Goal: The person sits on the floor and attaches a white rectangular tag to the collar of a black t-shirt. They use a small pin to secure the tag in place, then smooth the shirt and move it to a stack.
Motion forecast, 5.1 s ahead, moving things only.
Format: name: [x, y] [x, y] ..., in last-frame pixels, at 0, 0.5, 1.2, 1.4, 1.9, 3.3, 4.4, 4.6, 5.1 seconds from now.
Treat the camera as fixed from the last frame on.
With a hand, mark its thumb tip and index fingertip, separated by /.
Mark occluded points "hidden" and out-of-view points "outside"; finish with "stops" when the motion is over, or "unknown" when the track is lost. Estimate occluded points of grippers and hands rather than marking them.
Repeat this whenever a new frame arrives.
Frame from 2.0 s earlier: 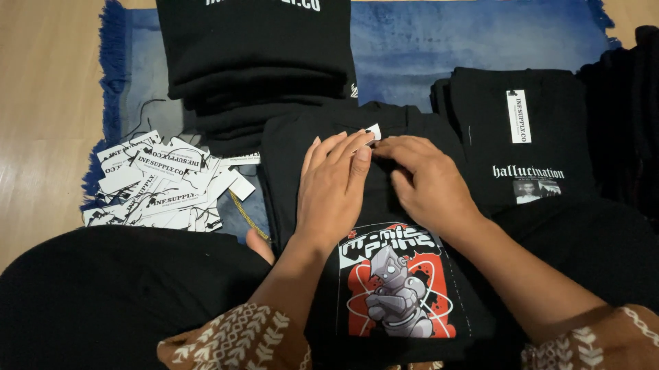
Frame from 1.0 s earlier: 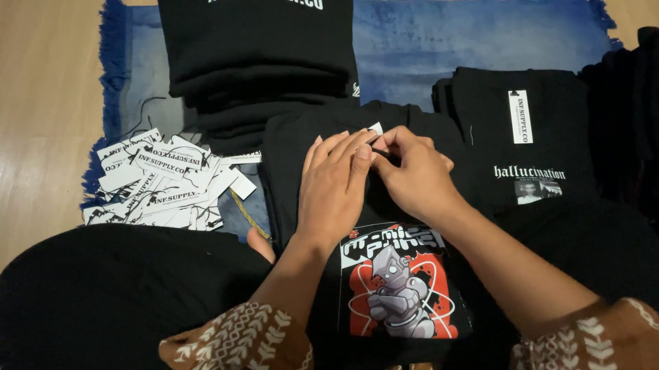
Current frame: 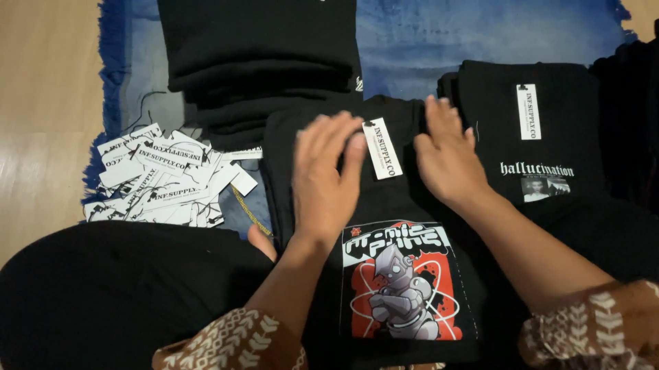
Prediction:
white rectangular tag: [382, 148] [382, 148] [374, 143] [372, 138] [374, 140] [385, 151] [381, 148] stops
left hand: [363, 140]/[359, 120] [334, 136]/[300, 109] [394, 159]/[371, 129] [384, 151]/[372, 127] [386, 151]/[372, 128] [382, 148]/[387, 134] [385, 148]/[384, 134] [394, 158]/[385, 133] [364, 143]/[353, 106]
right hand: [423, 137]/[431, 102] [417, 145]/[429, 112] [421, 158]/[396, 127] [421, 159]/[392, 131] [423, 164]/[389, 136] [394, 160]/[392, 157] [400, 154]/[405, 141] [417, 139]/[415, 112] [417, 120]/[439, 94]

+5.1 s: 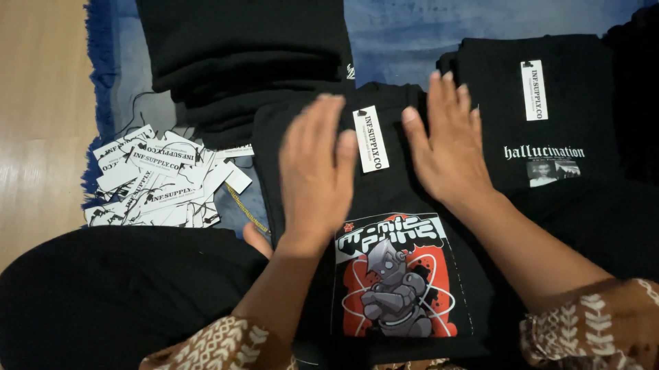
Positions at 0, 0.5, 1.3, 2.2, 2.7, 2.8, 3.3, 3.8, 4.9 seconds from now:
left hand: [351, 136]/[340, 97] [324, 129]/[284, 105] [276, 157]/[253, 121] [291, 149]/[302, 134] [300, 147]/[271, 162] [298, 151]/[266, 162] [318, 157]/[256, 150] [304, 158]/[264, 163] [314, 137]/[250, 90]
right hand: [410, 108]/[435, 78] [405, 114]/[426, 92] [455, 133]/[479, 109] [463, 124]/[483, 114] [459, 122]/[484, 119] [456, 121]/[487, 121] [469, 106]/[487, 105] [468, 102]/[471, 120] [428, 123]/[429, 100]

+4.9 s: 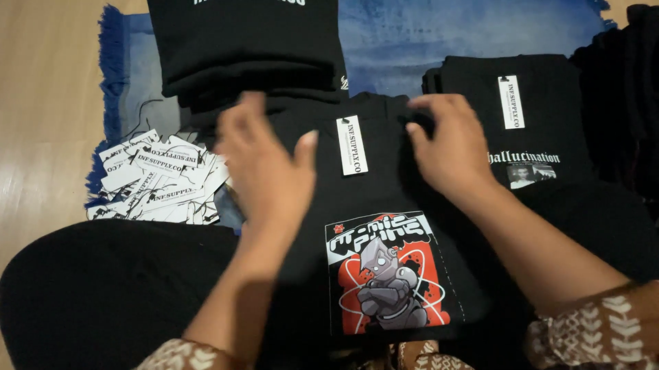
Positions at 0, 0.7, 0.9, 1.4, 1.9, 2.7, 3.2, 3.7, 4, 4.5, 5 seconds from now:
white rectangular tag: [352, 145] [345, 141] [344, 129] [344, 138] [352, 144] [346, 127] stops
left hand: [309, 137]/[253, 94] [363, 153]/[343, 127] [351, 142]/[342, 124] [355, 147]/[341, 125] [369, 157]/[347, 129] [345, 145]/[344, 125] [343, 141]/[344, 125] stops
right hand: [413, 127]/[413, 106] [387, 146]/[371, 128] [389, 153]/[364, 122] [395, 168]/[361, 134] [388, 151]/[367, 142] [357, 152]/[364, 148] [355, 150]/[358, 145] [349, 154]/[360, 137] [352, 156]/[354, 156] [349, 144]/[356, 151] [339, 148]/[351, 157]

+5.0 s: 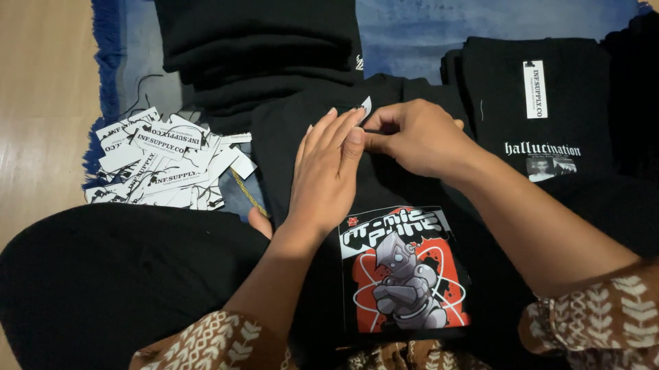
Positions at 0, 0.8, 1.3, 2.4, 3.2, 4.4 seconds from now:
black t-shirt with red robot print: [385, 214] [384, 213] [385, 214] [387, 211] [395, 204] [401, 194]
white rectangular tag: [366, 109] [367, 112] [372, 137] [368, 134] [390, 121] [391, 112]
left hand: [359, 127]/[360, 110] [360, 127]/[362, 111] [377, 140]/[363, 115] [285, 142]/[246, 146] [318, 140]/[275, 150] [309, 143]/[310, 127]
right hand: [357, 135]/[368, 146] [369, 144]/[387, 128] [413, 121]/[414, 93] [442, 113]/[476, 111] [471, 115]/[504, 118] [481, 134]/[474, 120]

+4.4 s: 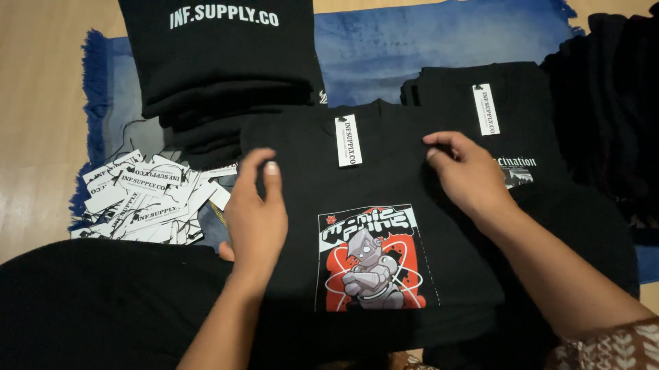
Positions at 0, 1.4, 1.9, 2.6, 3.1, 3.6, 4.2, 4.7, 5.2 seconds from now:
black t-shirt with red robot print: [364, 214] [518, 153] [502, 143] [513, 135] [507, 135] stops
white rectangular tag: [348, 140] [518, 90] [508, 81] [502, 80] stops
left hand: [269, 173]/[272, 159] [478, 106]/[481, 94] [451, 143]/[458, 116] [490, 149]/[472, 130] [382, 158]/[362, 142] [322, 194]/[307, 166] [322, 200]/[309, 166] [330, 173]/[310, 150] [339, 164]/[324, 140]
right hand: [432, 154]/[426, 141] [587, 126]/[586, 99] [575, 156]/[561, 128] [551, 148]/[559, 129] [422, 170]/[418, 147] [346, 204]/[351, 176] [346, 207]/[356, 177] [352, 190]/[335, 161] [363, 185]/[339, 151]

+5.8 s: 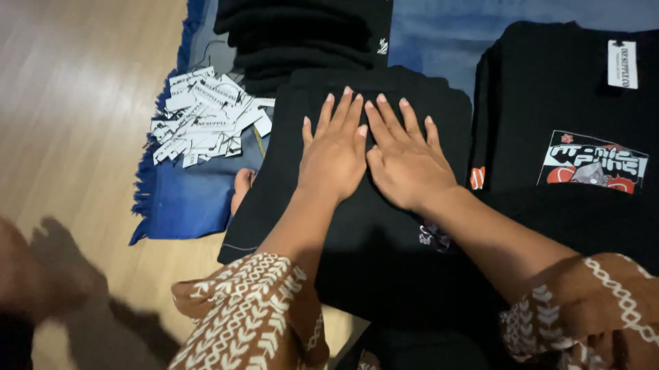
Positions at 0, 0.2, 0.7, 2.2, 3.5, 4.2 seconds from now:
left hand: [362, 127]/[358, 98] [364, 129]/[360, 99] [360, 127]/[360, 97] [353, 127]/[356, 101] [313, 128]/[282, 160] [277, 114]/[276, 152]
right hand: [378, 152]/[370, 110] [379, 153]/[370, 108] [376, 154]/[368, 110] [369, 152]/[367, 111] [414, 133]/[479, 121] [404, 132]/[466, 140]

